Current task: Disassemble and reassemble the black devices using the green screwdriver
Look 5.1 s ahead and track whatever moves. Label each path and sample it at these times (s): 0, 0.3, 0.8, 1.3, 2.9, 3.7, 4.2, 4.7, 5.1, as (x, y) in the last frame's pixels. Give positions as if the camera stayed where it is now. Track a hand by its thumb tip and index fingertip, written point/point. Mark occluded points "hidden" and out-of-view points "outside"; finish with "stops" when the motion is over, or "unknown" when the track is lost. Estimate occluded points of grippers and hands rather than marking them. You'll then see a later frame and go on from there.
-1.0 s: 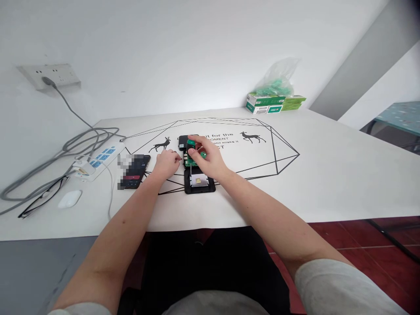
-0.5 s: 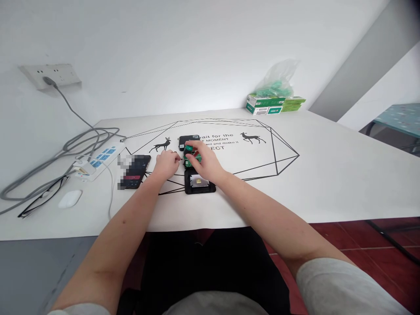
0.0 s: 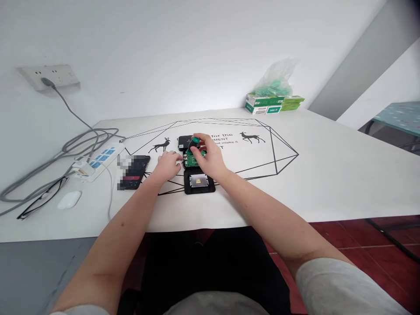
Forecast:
green and black screwdriver: (193, 145) (199, 142) (202, 139) (202, 140) (203, 138) (190, 158) (189, 160) (194, 159) (193, 157)
left hand: (176, 164)/(182, 161) (180, 163)/(185, 161) (182, 160)/(184, 162) (182, 159)/(184, 161) (185, 162)/(188, 165) (190, 187)/(192, 188) (187, 161)/(187, 162) (175, 157)/(177, 156) (177, 161)/(180, 156)
right hand: (192, 148)/(191, 136) (197, 141)/(201, 130) (201, 137)/(207, 127) (201, 137)/(207, 127) (205, 136)/(207, 124) (193, 156)/(181, 146) (193, 154)/(184, 150) (186, 158)/(196, 149) (193, 150)/(187, 148)

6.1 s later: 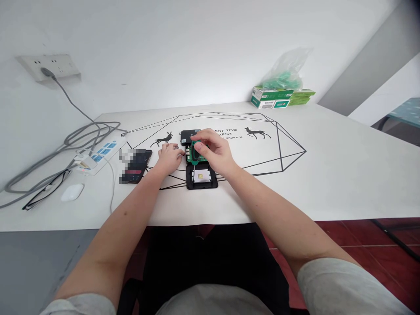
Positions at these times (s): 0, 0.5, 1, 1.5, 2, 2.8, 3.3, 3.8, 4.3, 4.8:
green and black screwdriver: (194, 153) (194, 152) (195, 153) (194, 153) (197, 154) (197, 145) (209, 131) (208, 134) (209, 137) (209, 143)
left hand: (179, 156)/(184, 156) (180, 156)/(184, 156) (180, 156)/(184, 156) (182, 156)/(184, 158) (183, 155)/(183, 157) (196, 156)/(189, 160) (199, 164)/(189, 168) (198, 165)/(193, 168) (200, 165)/(198, 167) (188, 156)/(187, 162)
right hand: (194, 145)/(190, 141) (194, 143)/(194, 139) (190, 149)/(195, 142) (196, 144)/(189, 141) (187, 152)/(196, 143) (193, 144)/(196, 127) (206, 130)/(214, 113) (202, 132)/(211, 117) (200, 136)/(207, 122) (201, 144)/(204, 132)

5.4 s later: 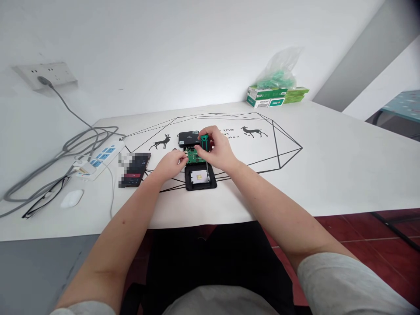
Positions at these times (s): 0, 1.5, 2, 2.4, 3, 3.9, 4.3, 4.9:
left hand: (186, 158)/(185, 164) (175, 152)/(174, 159) (170, 153)/(174, 155) (171, 154)/(174, 156) (174, 154)/(176, 156) (176, 153)/(177, 156) (179, 155)/(180, 157) (182, 155)/(183, 159)
right hand: (196, 147)/(198, 136) (203, 136)/(211, 137) (206, 134)/(199, 137) (202, 136)/(206, 135) (203, 136)/(202, 140) (200, 141)/(198, 141) (202, 138)/(196, 138) (204, 137)/(201, 142)

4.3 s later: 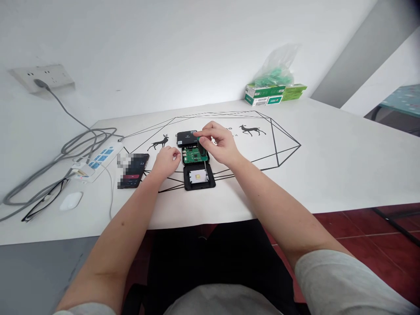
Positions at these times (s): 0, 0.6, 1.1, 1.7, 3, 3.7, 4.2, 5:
green and black screwdriver: (203, 149) (207, 150) (209, 147) (215, 133) hidden (220, 147) stops
black device cover with metal plate and label: (199, 177) (199, 177) (200, 176) (199, 177) (183, 146) (197, 160) stops
black device case with green circuit board: (195, 155) (195, 155) (195, 155) (195, 155) (195, 155) (198, 171) hidden hidden
left hand: (178, 155)/(179, 157) (181, 155)/(182, 159) (201, 180)/(199, 176) (204, 182)/(197, 181) (183, 148)/(181, 144) (194, 175)/(186, 143) (193, 177)/(191, 151) (193, 177)/(190, 151)
right hand: (199, 138)/(193, 138) (201, 136)/(199, 141) (205, 143)/(201, 139) (209, 135)/(209, 124) (192, 154)/(191, 143) (204, 173)/(188, 154) (204, 177)/(190, 160) (201, 176)/(192, 150)

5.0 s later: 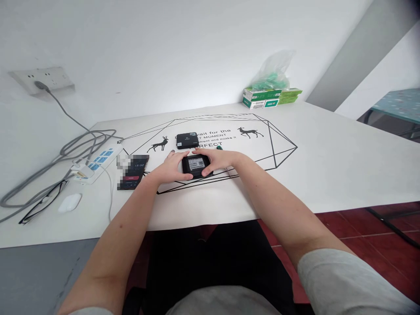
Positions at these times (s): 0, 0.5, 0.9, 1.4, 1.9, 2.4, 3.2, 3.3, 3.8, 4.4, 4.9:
green and black screwdriver: (220, 150) hidden hidden hidden hidden hidden (224, 156) (224, 156) (214, 140) (195, 143) (195, 143)
left hand: (193, 178)/(190, 153) (193, 178)/(189, 154) (192, 178)/(189, 154) (193, 179)/(190, 156) (194, 179)/(192, 160) (170, 158)/(175, 157) (173, 159)/(174, 159) (172, 160)/(173, 162) (171, 162)/(174, 167) (171, 161)/(176, 162) (173, 161)/(177, 163)
right hand: (201, 177)/(191, 152) (203, 169)/(199, 157) (203, 169)/(198, 157) (203, 169)/(198, 156) (203, 170)/(199, 155) (203, 169)/(203, 160) (221, 158)/(222, 155) (221, 158)/(222, 154) (211, 137)/(212, 132) (195, 147)/(194, 137) (195, 146)/(194, 137)

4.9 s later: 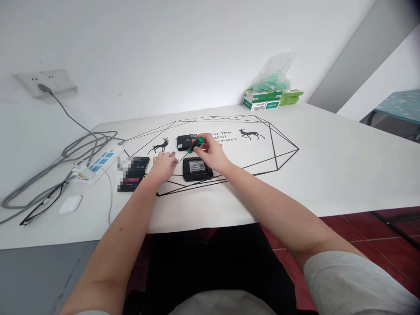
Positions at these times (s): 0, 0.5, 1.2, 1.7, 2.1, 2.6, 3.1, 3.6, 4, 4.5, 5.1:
green and black screwdriver: (196, 145) (199, 142) (203, 140) (204, 140) (204, 140) (203, 140) (203, 140) (203, 140) (195, 148) (199, 143) (199, 143)
left hand: (174, 163)/(177, 165) (175, 163)/(178, 164) (180, 164)/(186, 162) (180, 164)/(187, 161) (180, 165)/(187, 161) (179, 166)/(187, 162) (178, 166)/(187, 159) (173, 163)/(181, 155) (172, 161)/(175, 157) (166, 154)/(159, 150) (166, 154)/(153, 150)
right hand: (195, 148)/(195, 139) (199, 143)/(200, 133) (203, 141)/(205, 130) (203, 141)/(206, 129) (203, 142)/(206, 130) (204, 143)/(205, 131) (203, 143)/(206, 131) (203, 141)/(206, 131) (194, 151)/(197, 144) (199, 143)/(203, 137) (199, 144)/(203, 138)

